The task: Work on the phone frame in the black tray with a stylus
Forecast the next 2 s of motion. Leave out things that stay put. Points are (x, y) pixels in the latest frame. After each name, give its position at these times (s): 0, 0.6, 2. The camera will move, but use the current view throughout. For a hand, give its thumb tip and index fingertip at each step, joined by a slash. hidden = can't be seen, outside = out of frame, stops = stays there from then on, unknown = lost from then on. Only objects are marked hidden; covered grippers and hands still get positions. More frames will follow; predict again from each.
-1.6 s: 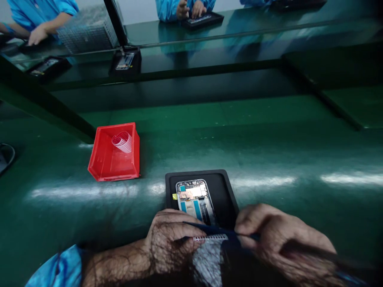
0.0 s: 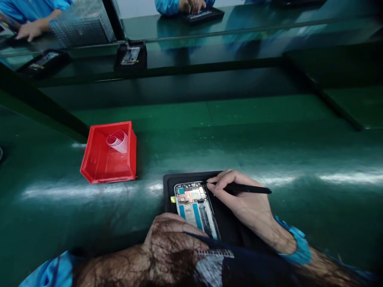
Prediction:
black stylus: (239, 188) (239, 190) (236, 203)
right hand: (207, 182)/(216, 192) (207, 183)/(216, 195) (210, 194)/(215, 206)

